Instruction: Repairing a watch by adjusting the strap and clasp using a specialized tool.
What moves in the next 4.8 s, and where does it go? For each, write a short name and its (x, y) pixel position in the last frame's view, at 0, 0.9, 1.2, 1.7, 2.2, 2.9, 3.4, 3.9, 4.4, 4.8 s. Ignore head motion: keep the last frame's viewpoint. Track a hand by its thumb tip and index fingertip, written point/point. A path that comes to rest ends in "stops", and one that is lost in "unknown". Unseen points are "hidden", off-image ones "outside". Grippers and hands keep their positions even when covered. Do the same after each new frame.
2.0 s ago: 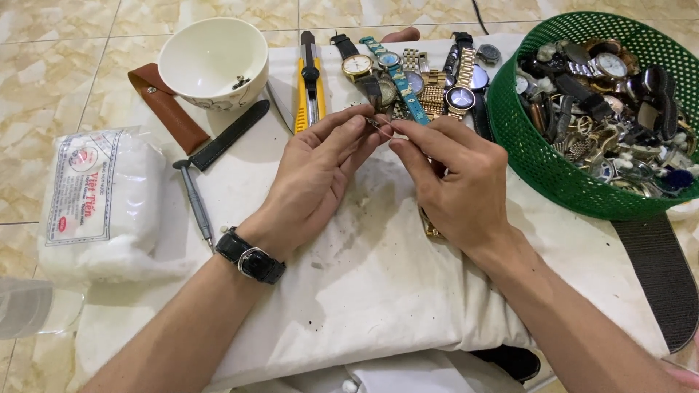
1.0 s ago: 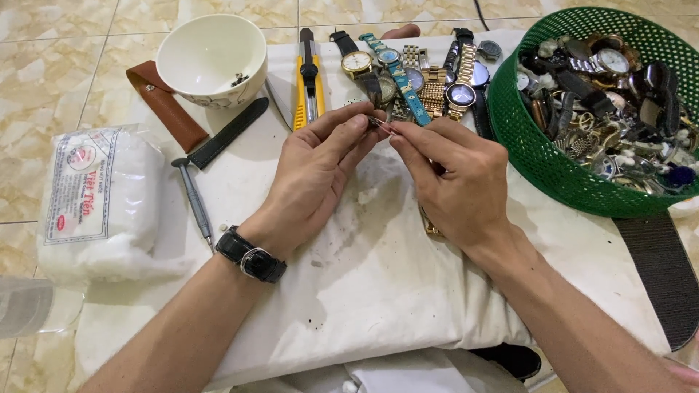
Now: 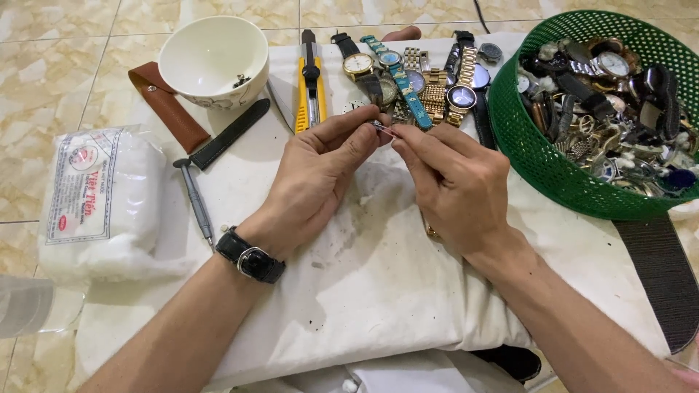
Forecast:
left hand: (364, 135)/(376, 111) (366, 137)/(377, 112) (368, 134)/(376, 118) (369, 131)/(374, 124) (369, 134)/(372, 124) (370, 139)/(374, 124) (370, 139)/(374, 124) (368, 138)/(369, 117) (371, 140)/(372, 120) (374, 143)/(372, 126)

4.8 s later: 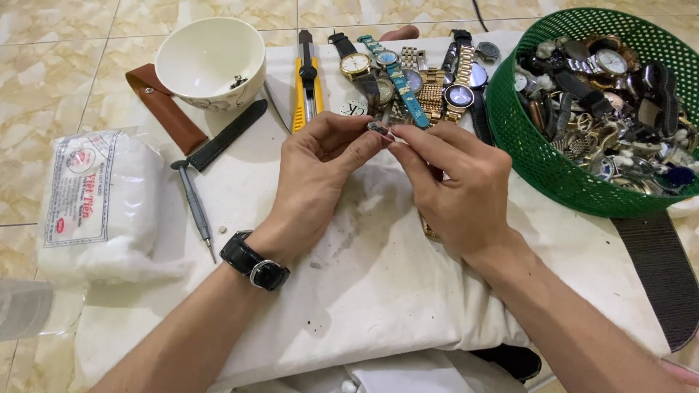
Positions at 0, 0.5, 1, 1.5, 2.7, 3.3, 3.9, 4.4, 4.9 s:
pink tweezers: (394, 138) (396, 134) (400, 134) (402, 137) (413, 152) stops
right hand: (398, 146)/(397, 126) (402, 144)/(395, 128) (401, 140)/(398, 122) (401, 148)/(398, 126) (391, 159)/(400, 156) (388, 158)/(397, 160) stops

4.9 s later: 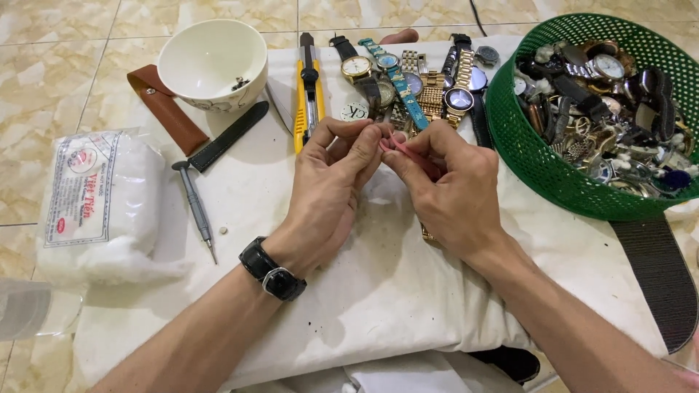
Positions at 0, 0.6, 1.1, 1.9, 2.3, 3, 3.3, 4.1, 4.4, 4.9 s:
pink tweezers: (413, 155) (412, 152) (413, 148) (413, 143) (414, 143) (410, 141) (400, 138) (393, 137) stops
left hand: (369, 139)/(368, 130) (368, 138)/(367, 129) (367, 134)/(371, 125) (369, 133)/(374, 123) (371, 135)/(374, 120) (374, 137)/(373, 117) (366, 135)/(359, 115) (374, 139)/(375, 122) (374, 141)/(374, 123) (373, 141)/(367, 123)
right hand: (389, 156)/(404, 163) (389, 156)/(404, 161) (394, 155)/(405, 158) (395, 152)/(405, 155) (397, 151)/(405, 152) (392, 146)/(401, 143) (392, 143)/(396, 125) (397, 146)/(398, 138) stops

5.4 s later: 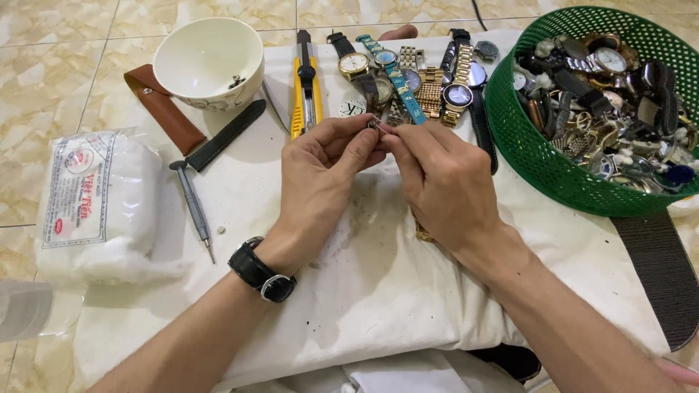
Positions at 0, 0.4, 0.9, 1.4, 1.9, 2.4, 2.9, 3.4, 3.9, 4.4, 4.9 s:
small metal watch movement: (374, 124) (373, 126) (373, 128) (374, 127) (368, 121) (339, 104) (344, 110) (345, 109) (349, 111) (368, 118) (369, 120)
pink tweezers: (388, 129) (386, 129) (389, 128) (388, 127) (388, 124) (388, 128) (382, 136) (391, 137) (400, 122) (398, 120) (393, 124)
left hand: (370, 137)/(376, 120) (367, 138)/(369, 119) (368, 140)/(350, 123) (373, 138)/(380, 145) (366, 131)/(380, 137) (339, 117)/(350, 115) (342, 120)/(348, 126) (342, 119)/(351, 122) (349, 124)/(358, 124) (365, 131)/(375, 135) (368, 133)/(380, 136)
right hand: (392, 140)/(391, 130) (390, 141)/(388, 131) (391, 137)/(390, 140) (393, 137)/(394, 139) (391, 135)/(383, 158) (388, 141)/(386, 131) (384, 149)/(378, 137) (389, 148)/(380, 141) (400, 139)/(393, 128) (402, 131)/(391, 138) (401, 136)/(394, 144)

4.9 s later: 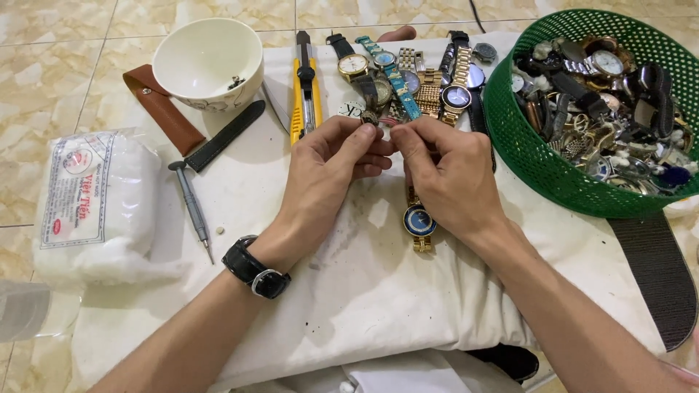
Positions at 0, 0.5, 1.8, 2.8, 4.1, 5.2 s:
left hand: (368, 132)/(380, 135) (372, 137)/(375, 104) (367, 136)/(359, 121) (366, 135)/(365, 112) (368, 138)/(371, 126) (369, 141)/(377, 120)
right hand: (400, 135)/(393, 144) (401, 133)/(392, 157) (402, 136)/(389, 124) (400, 134)/(391, 124) (400, 136)/(394, 127) (397, 143)/(391, 137)

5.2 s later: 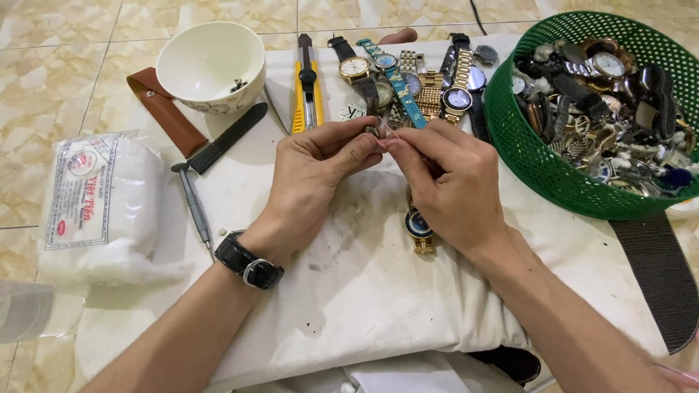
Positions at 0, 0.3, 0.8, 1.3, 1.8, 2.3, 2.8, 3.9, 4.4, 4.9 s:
right hand: (396, 145)/(390, 138) (393, 142)/(389, 134) (394, 143)/(383, 139) (399, 142)/(388, 146) (397, 146)/(390, 146) (391, 145)/(389, 142) (390, 144)/(388, 143) (390, 147)/(383, 149) (391, 145)/(380, 156) (389, 148)/(383, 157)

